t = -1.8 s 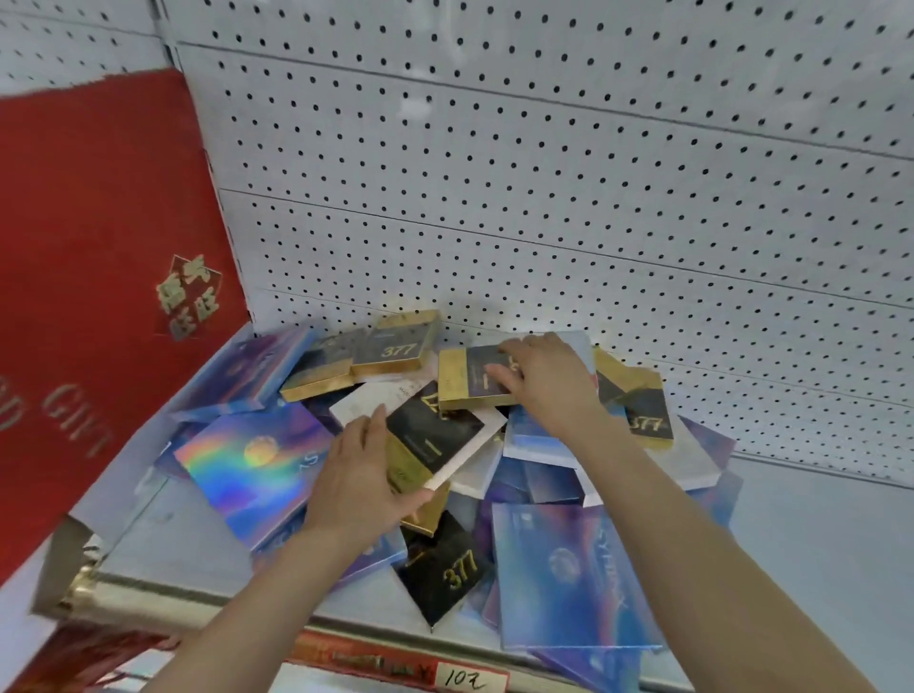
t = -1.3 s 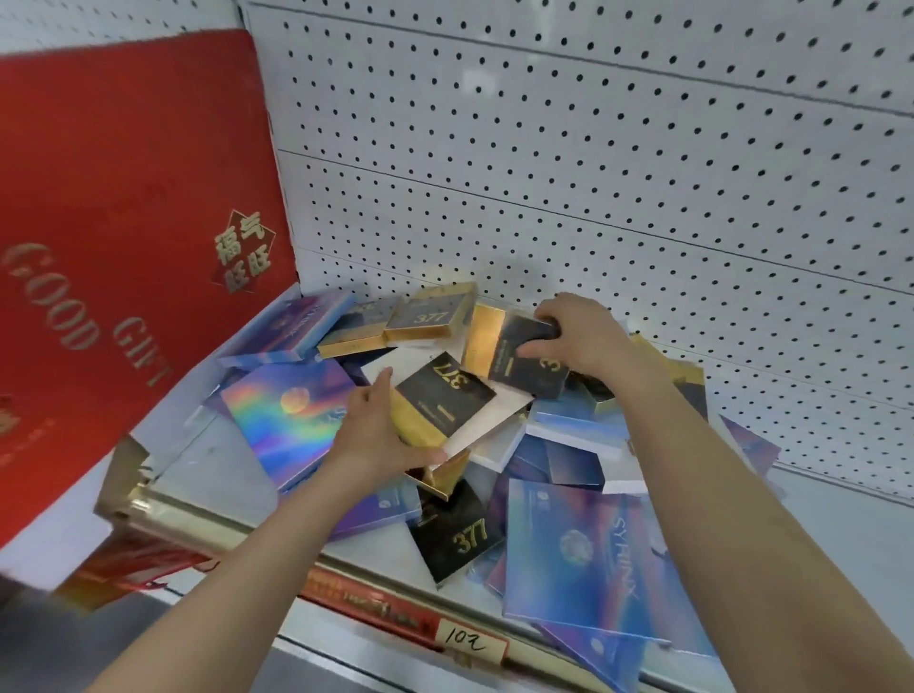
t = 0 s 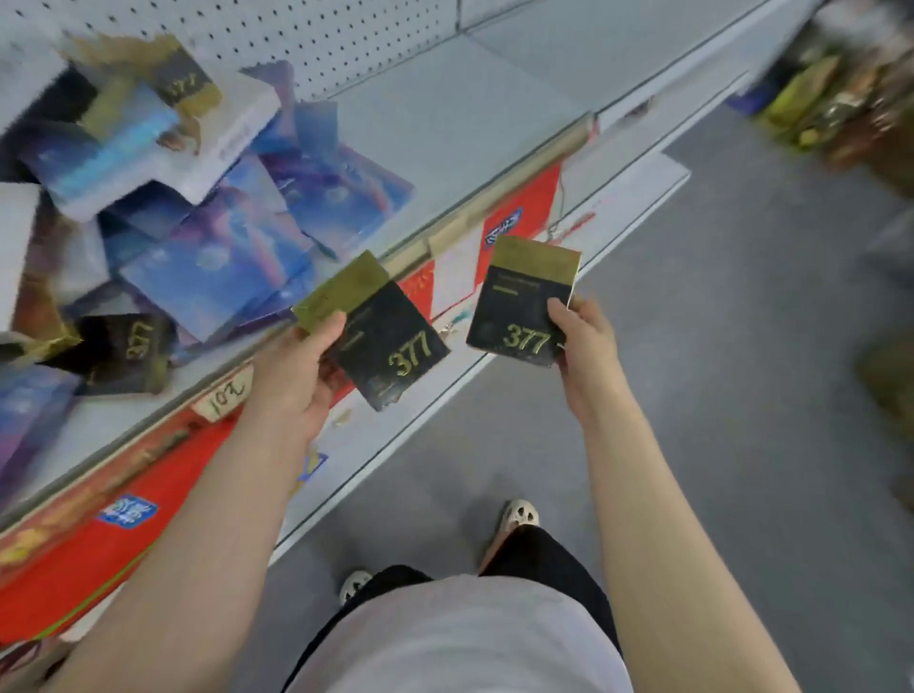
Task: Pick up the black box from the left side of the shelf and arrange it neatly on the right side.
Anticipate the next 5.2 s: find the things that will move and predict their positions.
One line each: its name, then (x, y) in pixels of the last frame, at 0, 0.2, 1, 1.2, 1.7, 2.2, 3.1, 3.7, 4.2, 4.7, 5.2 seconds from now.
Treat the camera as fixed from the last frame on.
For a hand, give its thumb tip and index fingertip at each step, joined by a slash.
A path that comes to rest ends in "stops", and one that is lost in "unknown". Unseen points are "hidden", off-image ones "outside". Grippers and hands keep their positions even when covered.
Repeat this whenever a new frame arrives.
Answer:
black and gold 377 box: (371, 330) (533, 274) (743, 44) (774, 6) outside outside outside outside outside outside outside
black and gold 377 box: (524, 300) (656, 275) (803, 79) (826, 38) outside outside outside outside stops
left hand: (346, 319)/(340, 311) (490, 257)/(495, 255) (708, 45)/(712, 44) (740, 9)/(744, 10) outside outside outside outside outside outside outside
right hand: (550, 305)/(547, 304) (673, 284)/(669, 284) (811, 97)/(807, 104) (831, 58)/(828, 64) outside outside outside outside outside outside outside

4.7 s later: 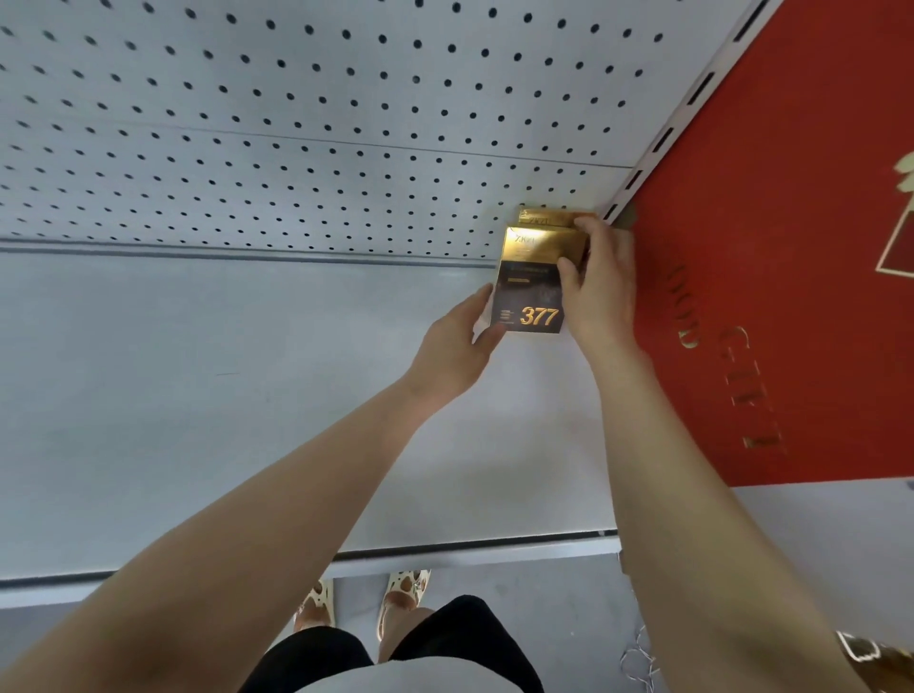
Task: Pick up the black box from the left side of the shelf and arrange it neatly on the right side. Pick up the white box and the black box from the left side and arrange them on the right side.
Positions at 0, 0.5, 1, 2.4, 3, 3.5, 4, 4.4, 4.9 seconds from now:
left hand: (499, 323)/(489, 283) (210, 452)/(233, 433) outside unknown
right hand: (567, 265)/(577, 225) (335, 384)/(329, 360) outside outside outside unknown

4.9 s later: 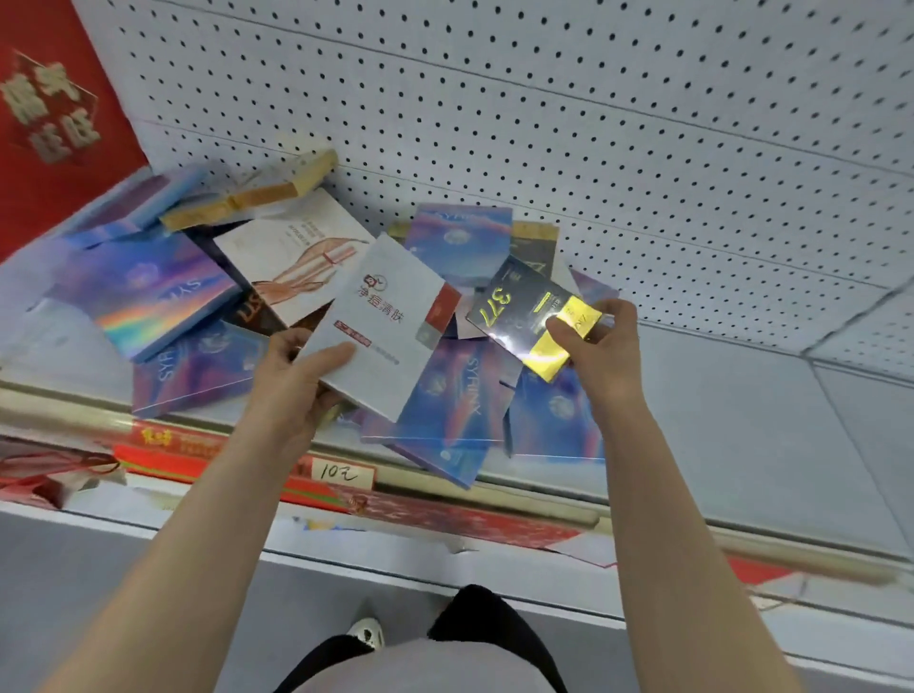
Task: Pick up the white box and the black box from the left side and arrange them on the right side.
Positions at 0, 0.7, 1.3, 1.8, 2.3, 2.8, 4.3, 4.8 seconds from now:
black and gold 377 box: (533, 317) (736, 513) outside outside outside outside outside outside
white box with red corner: (381, 326) (642, 423) outside outside outside outside outside outside
left hand: (351, 348)/(324, 333) (611, 460)/(613, 432) outside outside outside outside outside outside
right hand: (550, 327)/(587, 313) (809, 511)/(805, 517) outside outside outside outside outside outside

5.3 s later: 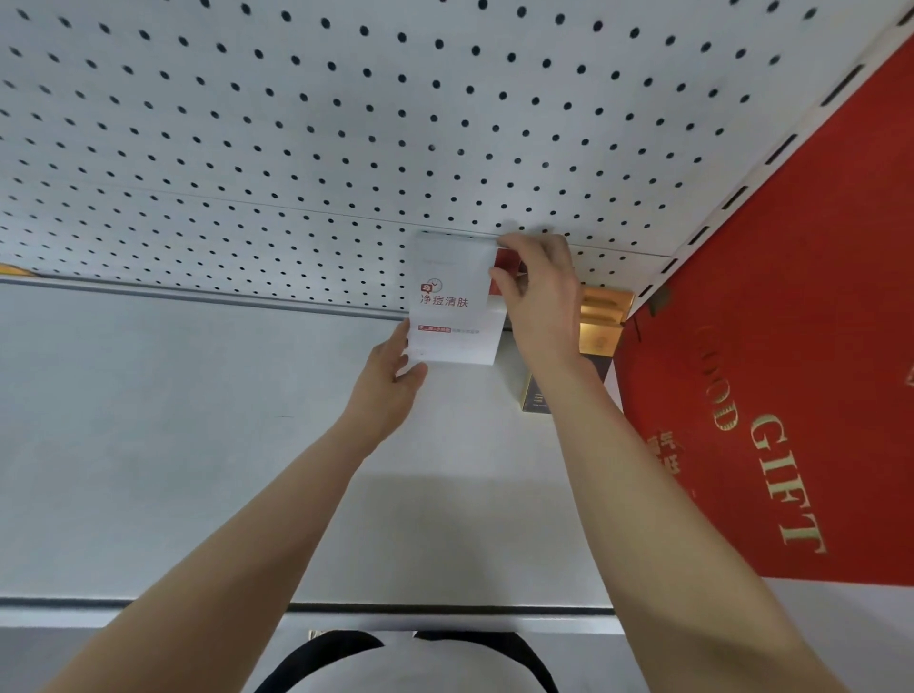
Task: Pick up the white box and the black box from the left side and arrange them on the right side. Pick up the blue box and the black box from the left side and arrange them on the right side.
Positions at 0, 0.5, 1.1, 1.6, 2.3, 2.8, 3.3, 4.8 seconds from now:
left hand: (417, 363)/(405, 315) (392, 363)/(385, 327) outside outside outside outside outside outside
right hand: (498, 274)/(504, 244) (502, 274)/(512, 233) (87, 577)/(102, 541) outside outside outside outside outside

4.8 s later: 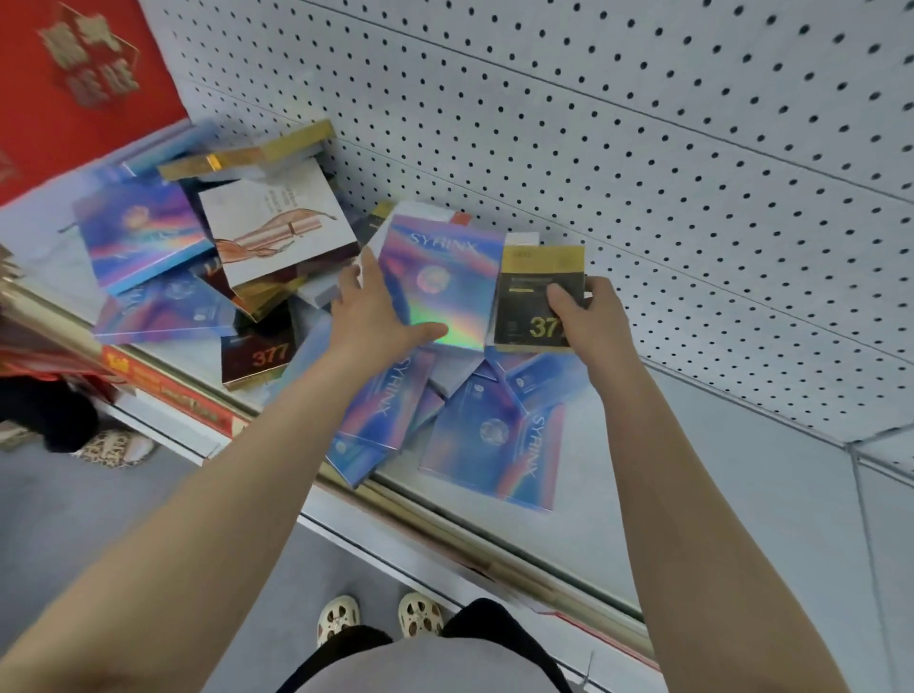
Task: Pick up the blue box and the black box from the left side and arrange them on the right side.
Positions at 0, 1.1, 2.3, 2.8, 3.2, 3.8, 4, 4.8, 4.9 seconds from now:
black and gold 377 box: (540, 297) outside outside outside outside outside outside outside outside
blue holographic SYRINX box: (438, 281) outside outside outside outside outside outside outside outside
left hand: (445, 329)/(368, 254) (484, 652)/(498, 620) outside outside outside outside outside outside outside
right hand: (552, 284)/(569, 287) outside unknown

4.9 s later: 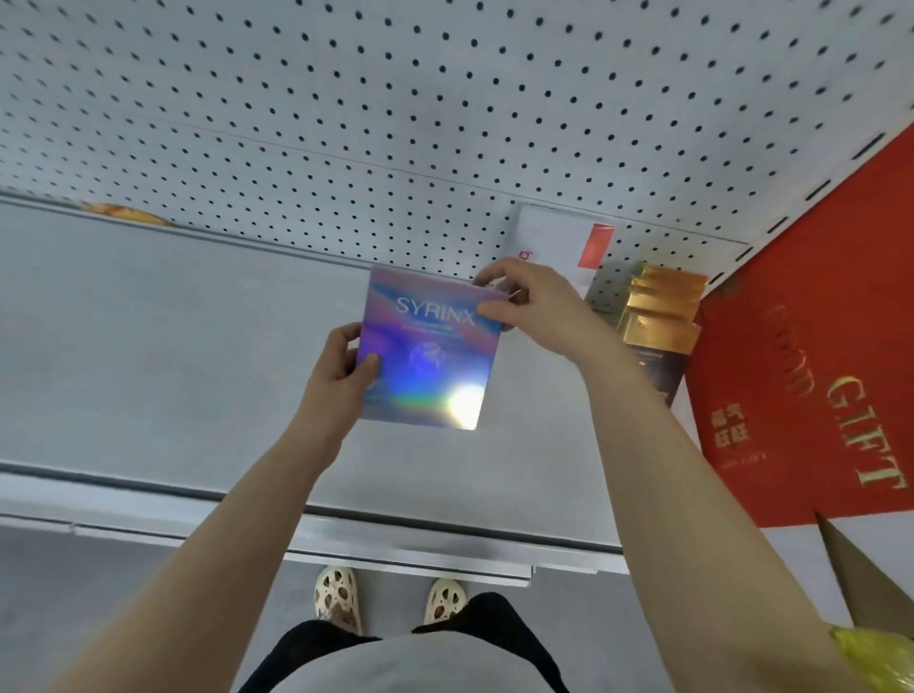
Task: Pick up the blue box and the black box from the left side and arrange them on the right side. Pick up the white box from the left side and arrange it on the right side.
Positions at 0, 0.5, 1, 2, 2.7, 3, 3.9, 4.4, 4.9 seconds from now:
blue holographic SYRINX box: (430, 347) (374, 251) (370, 238) (364, 266) hidden hidden hidden hidden hidden
left hand: (374, 358)/(374, 329) (329, 296)/(328, 255) (327, 295)/(326, 252) (116, 497)/(127, 462) outside outside outside outside outside
right hand: (481, 309)/(477, 289) (434, 226)/(430, 206) (431, 232)/(433, 197) (297, 431)/(290, 403) outside outside outside outside outside

